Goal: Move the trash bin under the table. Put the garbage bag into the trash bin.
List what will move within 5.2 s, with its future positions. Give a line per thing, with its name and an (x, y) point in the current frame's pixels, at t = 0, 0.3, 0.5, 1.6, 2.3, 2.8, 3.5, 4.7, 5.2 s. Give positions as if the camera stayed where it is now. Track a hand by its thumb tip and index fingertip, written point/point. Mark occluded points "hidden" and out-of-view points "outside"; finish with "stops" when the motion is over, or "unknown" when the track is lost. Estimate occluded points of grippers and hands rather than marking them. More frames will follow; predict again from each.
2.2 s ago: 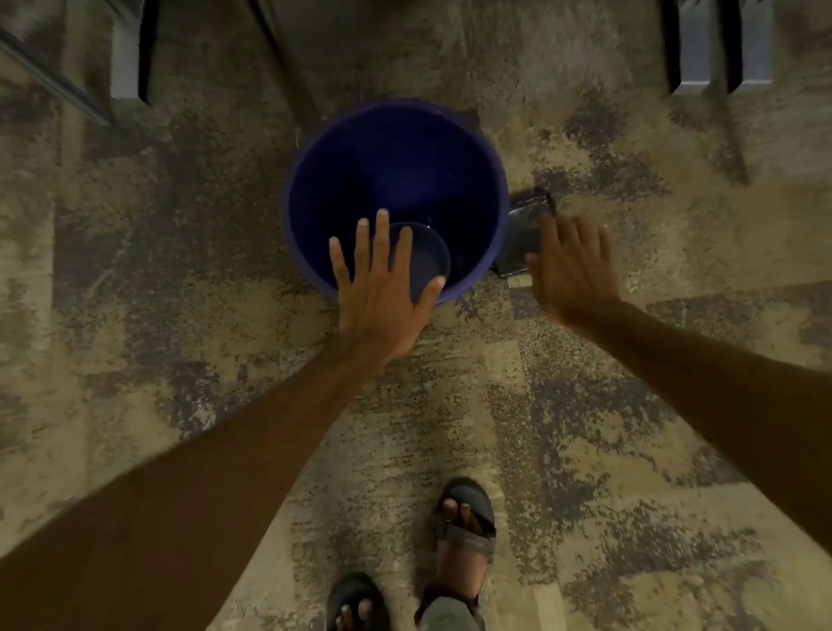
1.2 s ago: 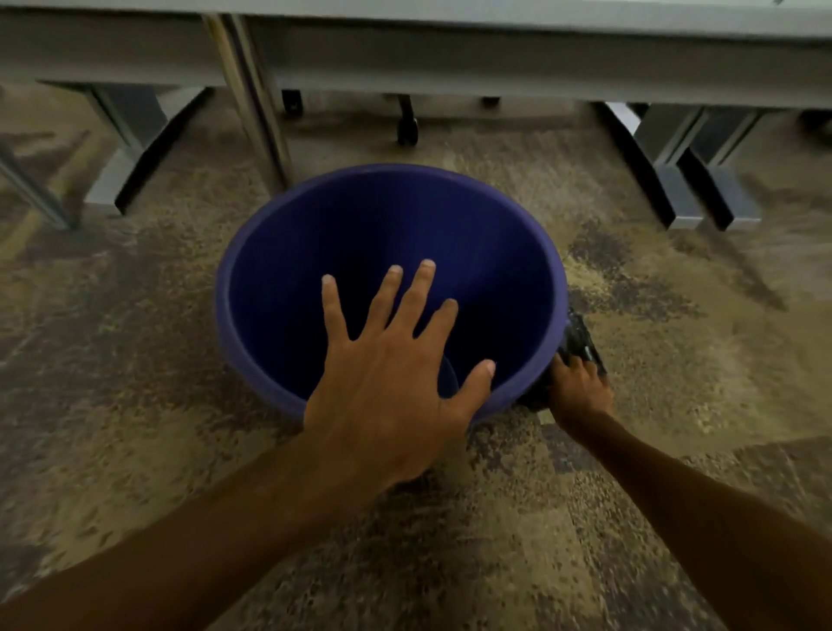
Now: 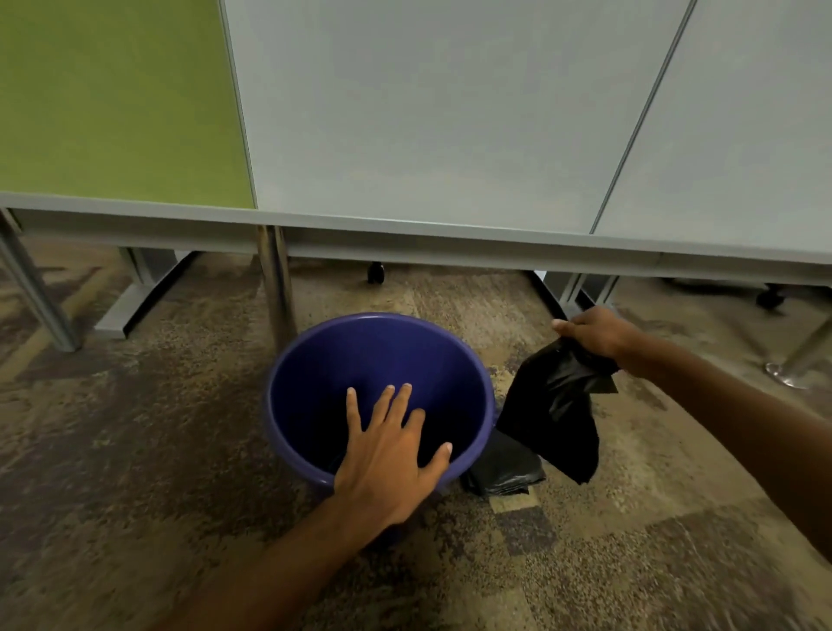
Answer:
black garbage bag: (555, 406) (556, 353) (540, 341) (415, 285) (396, 276) (388, 293) (408, 325) (406, 377) (398, 391)
left hand: (446, 441)/(422, 407) (487, 427)/(467, 380) (526, 320)/(507, 289) (325, 200)/(339, 243) (292, 226)/(287, 167) (257, 243)/(251, 219) (336, 284)/(350, 290) (284, 309)/(285, 289) (269, 345)/(300, 332)
right hand: (553, 325)/(569, 346) (560, 282)/(577, 318) (525, 240)/(532, 282) (462, 154)/(467, 185) (472, 137)/(480, 152) (502, 161)/(500, 157) (474, 164)/(444, 183) (511, 282)/(521, 274) (486, 322)/(469, 316)

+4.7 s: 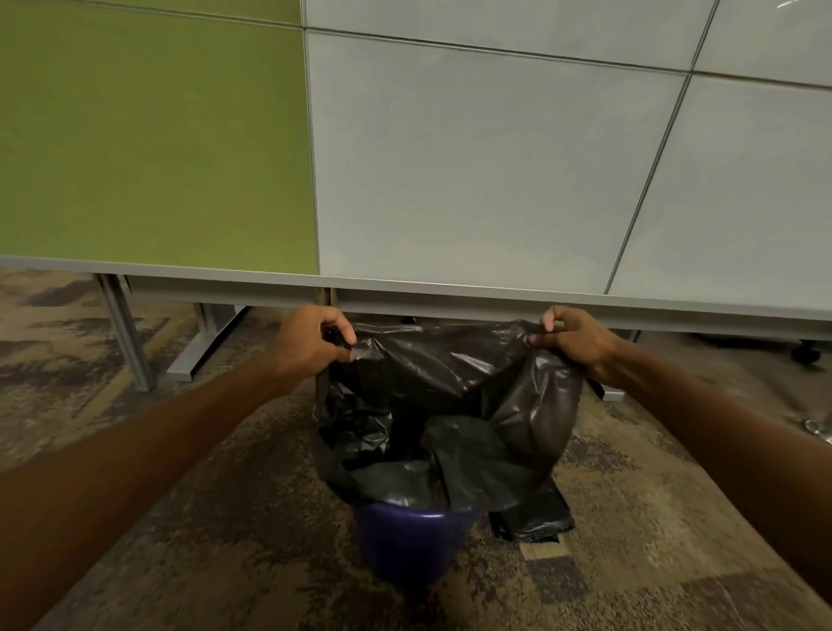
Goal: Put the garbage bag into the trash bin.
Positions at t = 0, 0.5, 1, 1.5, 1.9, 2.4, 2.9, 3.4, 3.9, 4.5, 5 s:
black garbage bag: (446, 416) (436, 431) (417, 415) (416, 424) (420, 434) (421, 434) (426, 423) (421, 439) (425, 443) (425, 452) (425, 458)
left hand: (352, 359)/(354, 343) (333, 387)/(357, 377) (346, 373)/(362, 361) (346, 382)/(361, 385) (323, 402)/(339, 393) (321, 429)/(317, 428) (316, 446)/(321, 451) (331, 505)/(332, 478) (337, 522)/(346, 488) (337, 537)/(336, 493) (362, 461)/(328, 449)
right hand: (532, 339)/(540, 333) (512, 372)/(497, 366) (483, 369)/(466, 361) (479, 374)/(467, 382) (501, 395)/(493, 396) (508, 416)/(510, 426) (533, 421)/(528, 438) (527, 497)/(523, 483) (527, 501)/(513, 488) (521, 511)/(512, 493) (424, 443)/(408, 451)

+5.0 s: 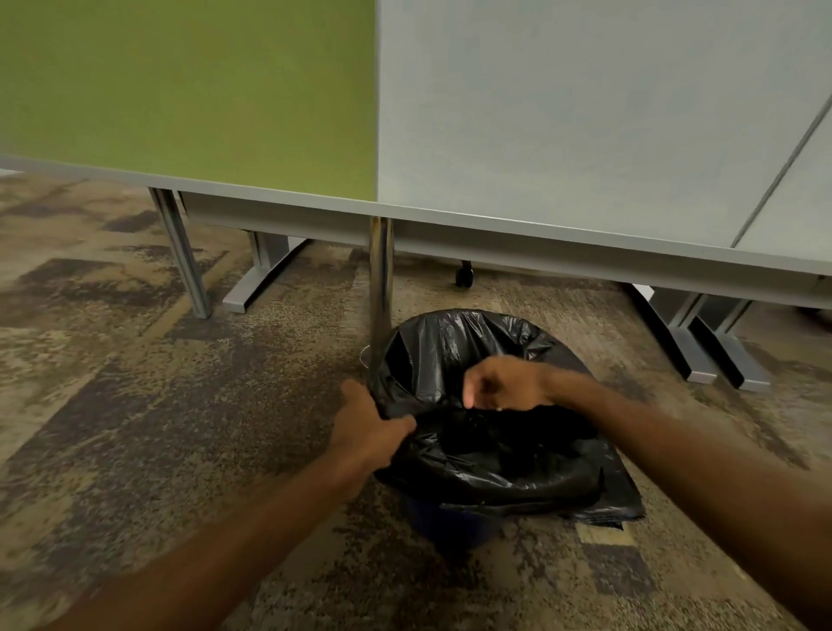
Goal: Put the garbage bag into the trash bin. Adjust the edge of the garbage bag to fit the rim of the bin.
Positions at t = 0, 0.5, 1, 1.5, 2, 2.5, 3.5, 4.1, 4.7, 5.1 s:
left hand: (412, 410)/(375, 392) (411, 416)/(374, 393) (417, 426)/(376, 394) (415, 445)/(380, 402) (418, 451)/(382, 406) (411, 445)/(384, 415) (400, 404)/(388, 435) (411, 435)/(403, 424) (390, 401)/(393, 423) (460, 448)/(454, 457)
right hand: (484, 400)/(465, 406) (480, 448)/(445, 385) (446, 417)/(444, 404) (451, 420)/(442, 390) (510, 452)/(507, 442) (525, 371)/(522, 368) (633, 405)/(632, 424) (576, 436)/(579, 431) (617, 431)/(606, 445) (548, 457)/(546, 463)

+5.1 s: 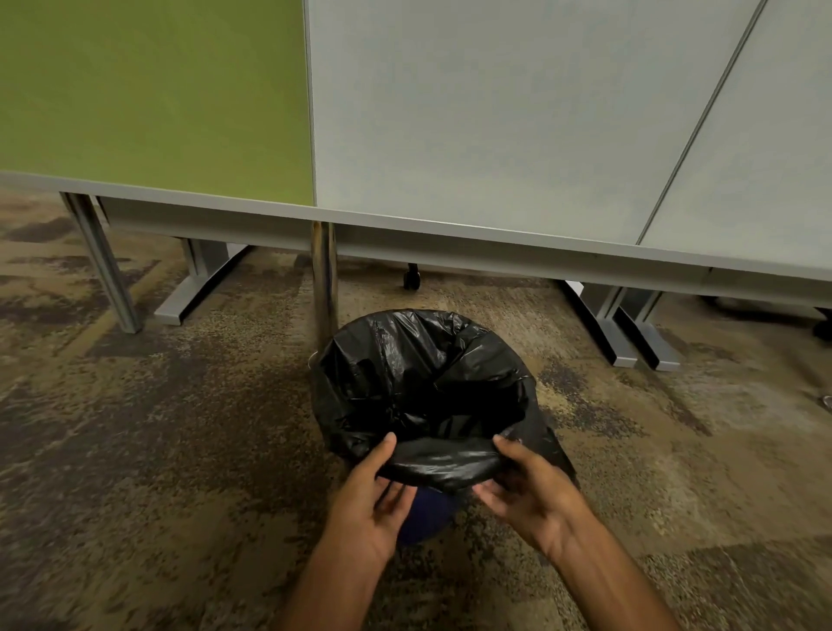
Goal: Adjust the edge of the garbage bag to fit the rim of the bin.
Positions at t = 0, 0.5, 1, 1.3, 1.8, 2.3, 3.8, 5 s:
purple plastic trash bin: (421, 436) (421, 436) (421, 436) (421, 436) (421, 436) (421, 436) (421, 436) (412, 417)
left hand: (404, 440)/(398, 450) (396, 466)/(382, 458) (288, 326)/(285, 358) (335, 327)/(330, 344) (323, 317)/(333, 335) (366, 305)/(354, 319) (343, 418)/(349, 415) (354, 424)/(335, 430)
right hand: (485, 441)/(484, 447) (500, 446)/(497, 443) (535, 317)/(535, 354) (481, 315)/(491, 337) (487, 303)/(499, 333) (438, 297)/(447, 307) (540, 381)/(527, 408) (512, 411)/(512, 406)

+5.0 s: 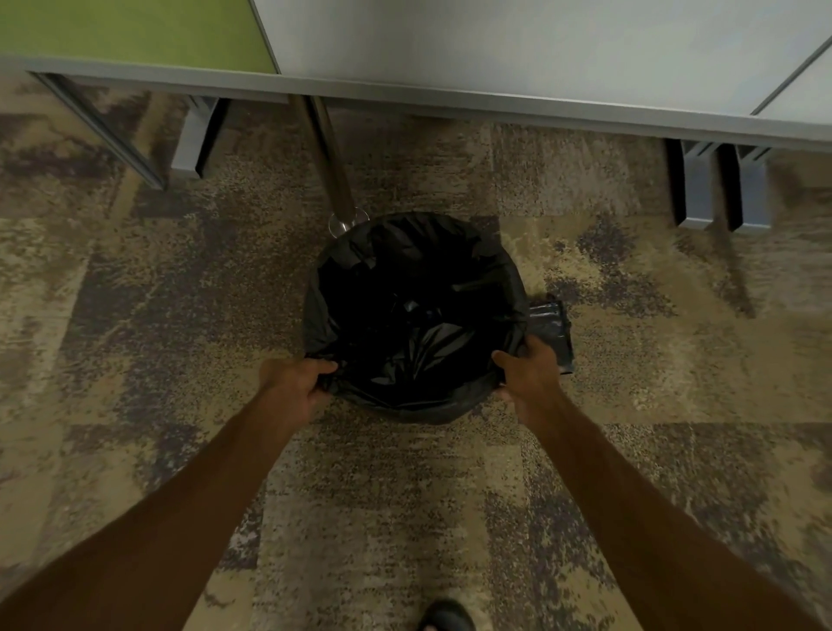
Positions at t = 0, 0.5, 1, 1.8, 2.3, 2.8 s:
purple plastic trash bin: (416, 317) (397, 323) (303, 308) (125, 229) (113, 225) (110, 223)
black garbage bag: (416, 316) (387, 322) (258, 305) (34, 215) (20, 212) (13, 209)
left hand: (341, 370)/(330, 364) (296, 379)/(292, 370) (134, 365)/(141, 361) outside outside outside
right hand: (494, 354)/(502, 340) (463, 360)/(471, 339) (301, 338)/(319, 316) (81, 229)/(112, 217) (72, 232)/(96, 216) (51, 220)/(83, 214)

